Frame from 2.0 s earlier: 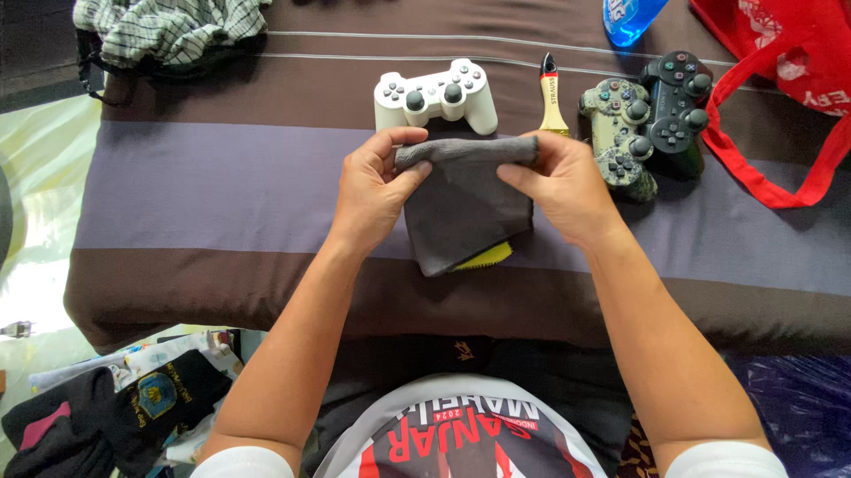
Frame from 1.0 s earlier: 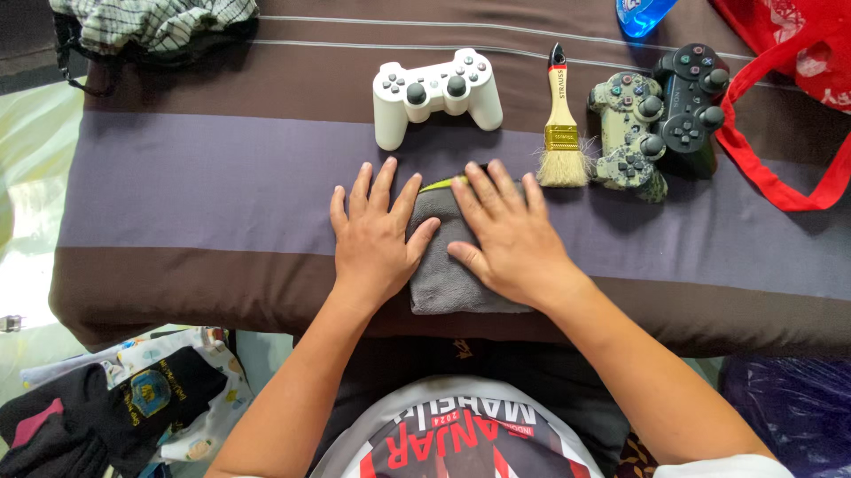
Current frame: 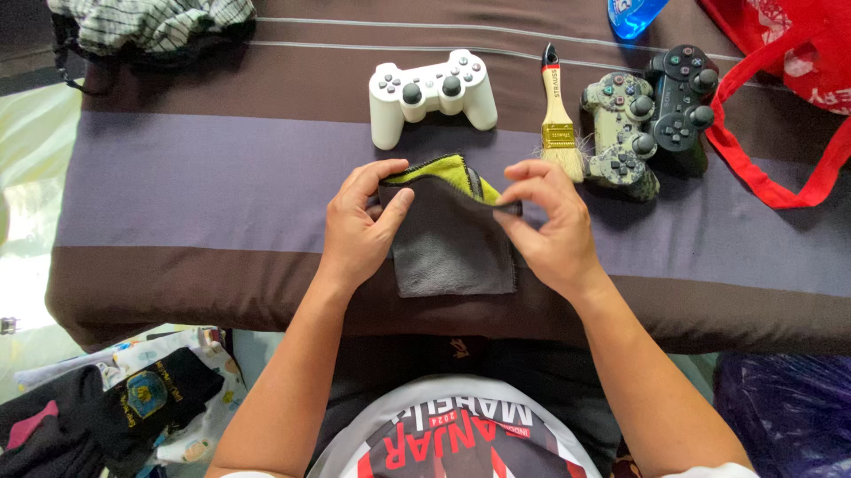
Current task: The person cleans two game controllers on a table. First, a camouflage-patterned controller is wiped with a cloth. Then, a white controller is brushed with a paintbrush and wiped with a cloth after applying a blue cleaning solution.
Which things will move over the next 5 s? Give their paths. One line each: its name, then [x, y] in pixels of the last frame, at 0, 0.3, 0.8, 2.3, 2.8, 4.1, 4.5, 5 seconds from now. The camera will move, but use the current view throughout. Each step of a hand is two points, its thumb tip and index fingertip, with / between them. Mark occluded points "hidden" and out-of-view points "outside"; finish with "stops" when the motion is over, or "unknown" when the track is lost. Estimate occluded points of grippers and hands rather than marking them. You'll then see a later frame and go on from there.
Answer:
gray and yellow cloth: [452, 231] [447, 232] [450, 246] [403, 233] [457, 233] [518, 212] [474, 227] [467, 230]
left hand: [408, 194]/[402, 167] [391, 211]/[391, 192] [406, 206]/[401, 163] [519, 235]/[489, 172] [477, 195]/[477, 201] [425, 194]/[382, 177] [332, 187]/[319, 191] [345, 193]/[324, 199]
right hand: [501, 216]/[508, 202] [484, 242]/[479, 228] [469, 227]/[459, 192] [532, 203]/[518, 176] [498, 190]/[500, 201] [608, 204]/[651, 195] [587, 223]/[605, 209] [592, 186]/[607, 186]

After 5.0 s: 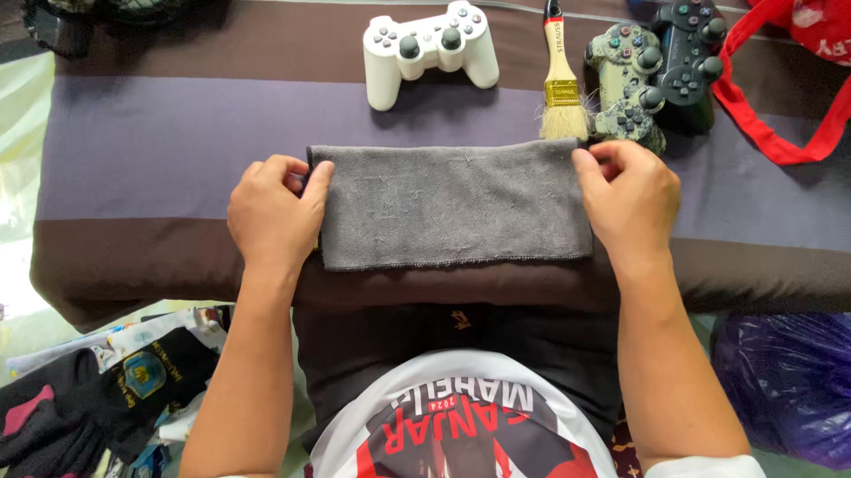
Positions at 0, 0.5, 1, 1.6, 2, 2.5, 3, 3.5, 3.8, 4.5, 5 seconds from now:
gray and yellow cloth: [452, 204] [448, 192] [439, 195] [354, 219] [367, 197] [369, 194] [393, 168] [430, 170] [449, 135] [461, 119] [516, 92]
white game controller: [429, 44] [429, 44] [429, 44] [429, 44] [429, 44] [429, 44] [429, 44] [429, 44] [429, 44] [429, 44] [409, 64]
left hand: [324, 170]/[303, 176] [317, 130]/[301, 134] [328, 154]/[296, 137] [273, 138]/[284, 147] [331, 165]/[294, 152] [328, 172]/[288, 149] [352, 154]/[351, 131] [317, 121]/[338, 105] [441, 149]/[440, 129] [476, 87]/[462, 76] [366, 96]/[332, 55]
right hand: [578, 156]/[593, 156] [584, 133]/[597, 143] [554, 156]/[578, 164] [312, 144]/[336, 112] [399, 161]/[405, 144] [401, 172]/[420, 144] [433, 161]/[430, 122] [482, 159]/[485, 165] [509, 84]/[488, 54] [529, 56]/[500, 30] [519, 31]/[537, 5]

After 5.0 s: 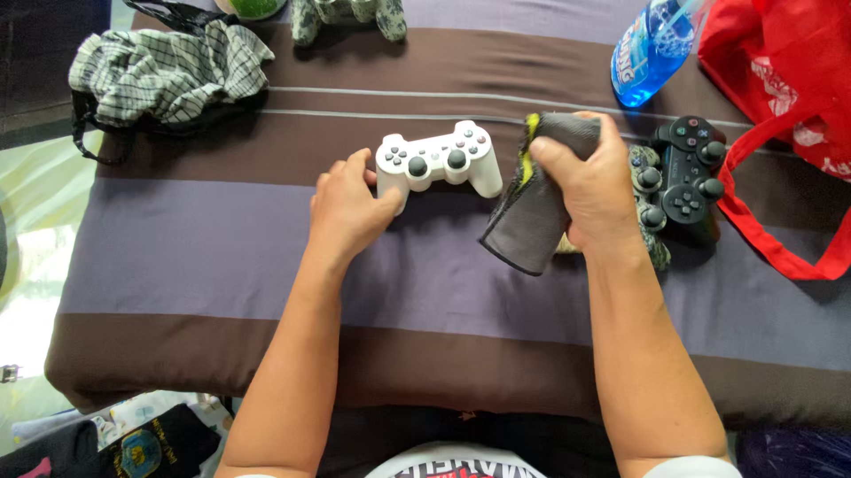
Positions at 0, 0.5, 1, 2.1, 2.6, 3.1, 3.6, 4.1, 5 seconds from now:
gray and yellow cloth: [537, 194] [525, 203] [545, 227] [510, 206] [450, 157] [455, 182] [465, 182] [472, 190] [472, 187]
white game controller: [436, 158] [436, 157] [401, 159] stops
blue spray bottle: [654, 50] [654, 50] [654, 50] [654, 50] [654, 50] [682, 36] [578, 252] [573, 254] [569, 242]
left hand: [396, 188]/[367, 151] [409, 196]/[386, 172] [542, 218]/[511, 163] [517, 191]/[481, 147] [456, 135]/[424, 98] [464, 173]/[434, 106] [477, 193]/[437, 104] [469, 196]/[443, 115] [466, 203]/[449, 107]
right hand: [540, 144]/[556, 123] [555, 155]/[543, 126] [593, 158]/[525, 141] [534, 147]/[515, 142] outside outside [526, 159]/[518, 152] [512, 164]/[508, 180] [507, 153]/[505, 170]

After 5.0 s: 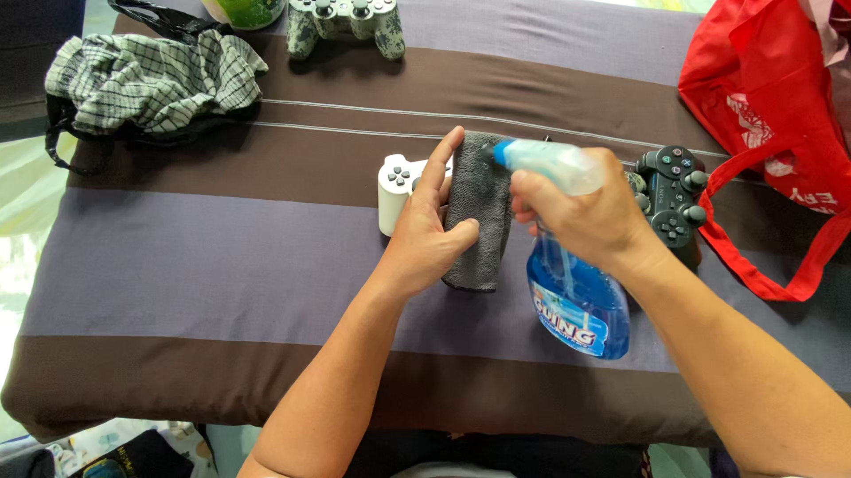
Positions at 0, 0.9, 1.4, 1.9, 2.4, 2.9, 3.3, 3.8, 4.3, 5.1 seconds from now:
gray and yellow cloth: [479, 210] [479, 203] [480, 211] [488, 209] [555, 207] [547, 203] [523, 177] [468, 196] [468, 175] [496, 153]
white game controller: [410, 181] [410, 181] [410, 181] [410, 181] [459, 177] [442, 143] [455, 174] [437, 159] [441, 180] [453, 196]
blue spray bottle: [574, 270] [608, 245] [659, 83] [670, 93] stops
left hand: [473, 225]/[459, 128] [468, 214]/[444, 123] [466, 215]/[445, 130] [476, 218]/[455, 128] [456, 201]/[449, 135] [440, 163]/[436, 127] [435, 169]/[461, 161] [419, 163]/[445, 157] [413, 162]/[465, 159] [431, 174]/[474, 167]
right hand: [518, 179]/[514, 194] [610, 136]/[585, 141] outside [606, 127]/[617, 115] [591, 167]/[564, 163] [600, 170]/[575, 151] [539, 152]/[557, 146] [465, 215]/[468, 171] [469, 212]/[466, 161] [497, 154]/[512, 103]

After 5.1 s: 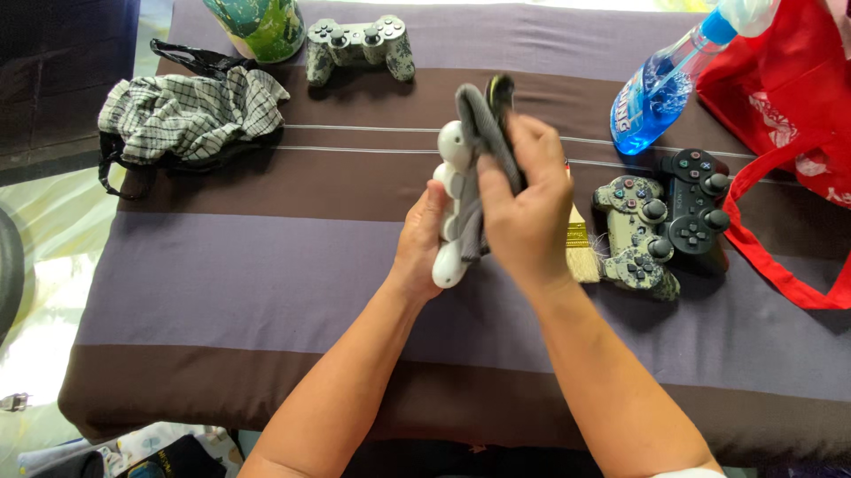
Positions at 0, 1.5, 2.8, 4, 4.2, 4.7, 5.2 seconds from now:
gray and yellow cloth: [484, 159] [485, 209] [473, 210] [503, 196] [496, 214] [470, 161] [533, 104]
white game controller: [452, 202] [477, 203] [427, 170] [449, 177] [430, 166] [473, 213] [487, 218]
left hand: [429, 182]/[472, 173] [451, 186]/[467, 164] [425, 178]/[445, 158] [415, 168]/[472, 167] [393, 162]/[452, 152] [451, 184]/[475, 155] [464, 203]/[495, 183]
right hand: [486, 160]/[494, 111] [512, 236]/[491, 202] [480, 254]/[470, 212] [503, 199]/[507, 165] [495, 231]/[499, 199] [494, 184]/[470, 156] [554, 111]/[545, 70]

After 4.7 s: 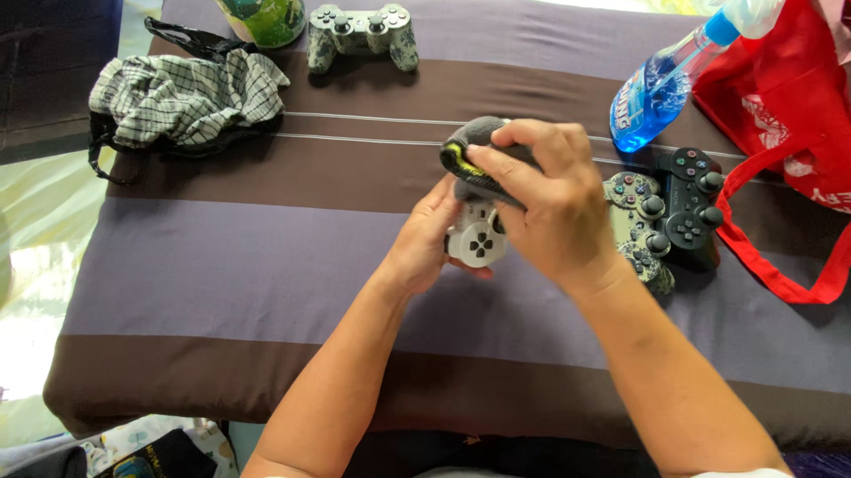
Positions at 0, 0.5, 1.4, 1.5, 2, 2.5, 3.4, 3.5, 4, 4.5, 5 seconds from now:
gray and yellow cloth: [479, 159] [544, 106] [492, 169] [471, 175] [467, 172] [458, 209] [473, 211] [477, 224] [473, 214] [464, 199] [459, 170]
white game controller: [476, 212] [490, 218] [464, 193] [465, 196] [476, 209] [460, 185] [445, 177] [444, 177] [432, 163] [439, 159] [463, 199]
left hand: [456, 183]/[479, 155] [469, 202]/[498, 184] [431, 174]/[478, 171] [434, 178]/[469, 158] [420, 178]/[492, 187] [441, 183]/[468, 174] [433, 174]/[444, 152] [426, 169]/[442, 151] [414, 170]/[429, 146] [372, 174]/[441, 139] [418, 173]/[466, 150]
right hand: [500, 184]/[479, 154] [564, 113]/[558, 73] [519, 196]/[503, 165] [501, 201]/[474, 175] [489, 205]/[466, 170] [490, 224]/[457, 202] [510, 234]/[476, 208] [489, 245]/[469, 231] [486, 244]/[484, 202] [458, 222]/[469, 169] [438, 206]/[469, 156]

